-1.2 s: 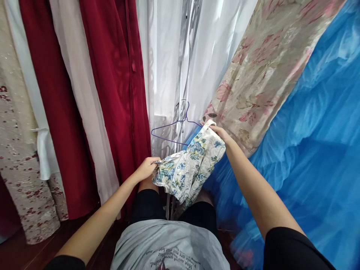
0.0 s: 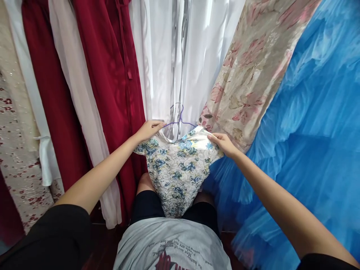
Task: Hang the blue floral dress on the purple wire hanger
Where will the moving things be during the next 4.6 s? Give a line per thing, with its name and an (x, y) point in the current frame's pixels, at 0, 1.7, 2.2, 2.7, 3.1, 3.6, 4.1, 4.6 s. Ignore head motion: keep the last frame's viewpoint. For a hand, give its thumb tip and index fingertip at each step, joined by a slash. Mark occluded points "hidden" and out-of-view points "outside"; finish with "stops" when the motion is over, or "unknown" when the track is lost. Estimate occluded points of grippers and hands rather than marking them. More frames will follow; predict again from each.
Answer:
blue floral dress: (178, 167) (159, 177) (167, 172) (172, 170) (172, 170) (171, 169) (173, 168) (177, 163)
purple wire hanger: (179, 124) (171, 134) (168, 133) (175, 129) stops
right hand: (208, 136)/(209, 142) (169, 191)/(173, 200) (173, 179)/(176, 192) (178, 190)/(183, 196) (177, 193)/(180, 197) (176, 192)/(178, 197) (184, 200)/(188, 203) (183, 198)/(185, 199)

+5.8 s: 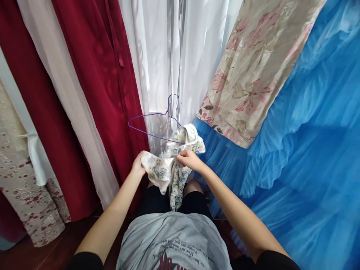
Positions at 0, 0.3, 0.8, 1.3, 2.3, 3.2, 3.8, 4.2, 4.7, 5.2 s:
blue floral dress: (173, 167) (173, 181) (191, 182) (176, 166) (175, 161) (176, 158) (175, 164) (173, 160) (175, 158) (176, 156)
purple wire hanger: (160, 124) (160, 124) (160, 124) (160, 124) (170, 118) (191, 119) (175, 126) stops
left hand: (146, 147)/(146, 149) (180, 154)/(183, 154) (171, 176)/(165, 178) (158, 157)/(148, 162) (151, 124)/(147, 125) (146, 123)/(160, 131) (166, 173)/(163, 168) (161, 178)/(151, 171) (183, 191)/(186, 192) (177, 167)/(178, 166)

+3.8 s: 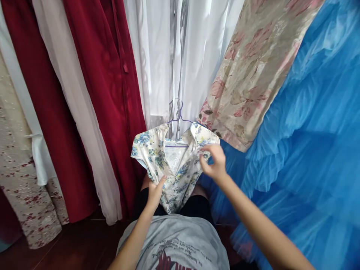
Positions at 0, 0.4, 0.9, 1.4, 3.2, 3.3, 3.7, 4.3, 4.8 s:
blue floral dress: (174, 167) (173, 163) (175, 161) (176, 158) (191, 163) (192, 163) (193, 170) (194, 185) (200, 185)
left hand: (166, 175)/(162, 170) (161, 180)/(151, 172) (182, 193)/(185, 194) (177, 169)/(178, 168) (182, 154)/(181, 158) (184, 152)/(184, 157) (197, 149)/(196, 154) (183, 187)/(180, 191) (190, 184)/(190, 183)
right hand: (196, 157)/(195, 151) (172, 178)/(177, 187) (184, 148)/(191, 153) (182, 124)/(185, 132) (211, 174)/(217, 176) (208, 174)/(213, 175) (197, 153)/(196, 154) (195, 153)/(194, 155) (190, 152)/(198, 156)

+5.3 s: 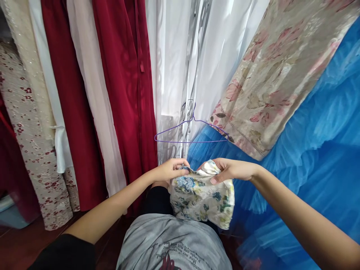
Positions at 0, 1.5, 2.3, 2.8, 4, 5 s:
blue floral dress: (201, 197) (177, 169) (193, 168) (187, 167) hidden hidden
purple wire hanger: (191, 131) (194, 131) (191, 123) (190, 124) hidden hidden
left hand: (189, 174)/(189, 173) (170, 127)/(172, 129) (167, 125)/(166, 132) (157, 135)/(158, 138) unknown
right hand: (213, 185)/(209, 181) (201, 149)/(199, 150) (225, 133)/(217, 140) unknown

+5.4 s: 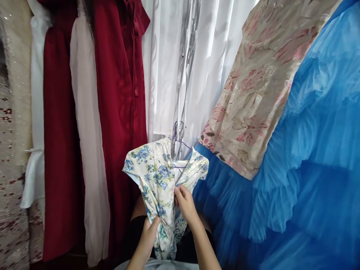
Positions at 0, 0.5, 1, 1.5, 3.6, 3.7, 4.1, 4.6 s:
blue floral dress: (164, 187) (173, 191) (172, 184) (167, 176) (175, 210) (176, 221) (185, 220) (187, 227)
left hand: (163, 214)/(161, 210) (181, 204)/(186, 198) (184, 176)/(185, 179) (178, 151)/(179, 151) (158, 191)/(153, 190) (168, 188)/(163, 189) (187, 185)/(186, 185) (196, 188)/(192, 179)
right hand: (176, 187)/(177, 197) (182, 198)/(189, 209) (181, 200)/(185, 206) (177, 198)/(180, 206) unknown

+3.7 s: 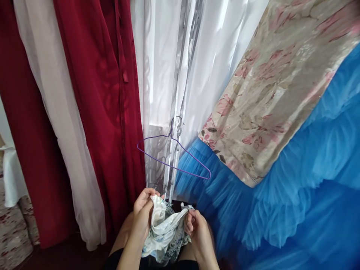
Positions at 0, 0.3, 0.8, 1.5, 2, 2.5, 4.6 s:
blue floral dress: (166, 232) (175, 237) (175, 254) (196, 258) (178, 204) (172, 201) (169, 201)
purple wire hanger: (173, 154) (173, 154) (173, 154) (173, 154) (173, 154) (173, 154) (171, 146)
left hand: (159, 196)/(154, 195) (180, 200)/(179, 201) (189, 209)/(186, 195) (170, 256)/(165, 261) (160, 208)/(150, 219) (132, 182)/(131, 186) (145, 140)/(147, 139)
right hand: (191, 208)/(189, 225) (185, 219)/(185, 231) (182, 228)/(179, 226) (215, 211)/(210, 214) (195, 146)/(199, 151) (196, 157)/(194, 156) (197, 159)/(195, 167)

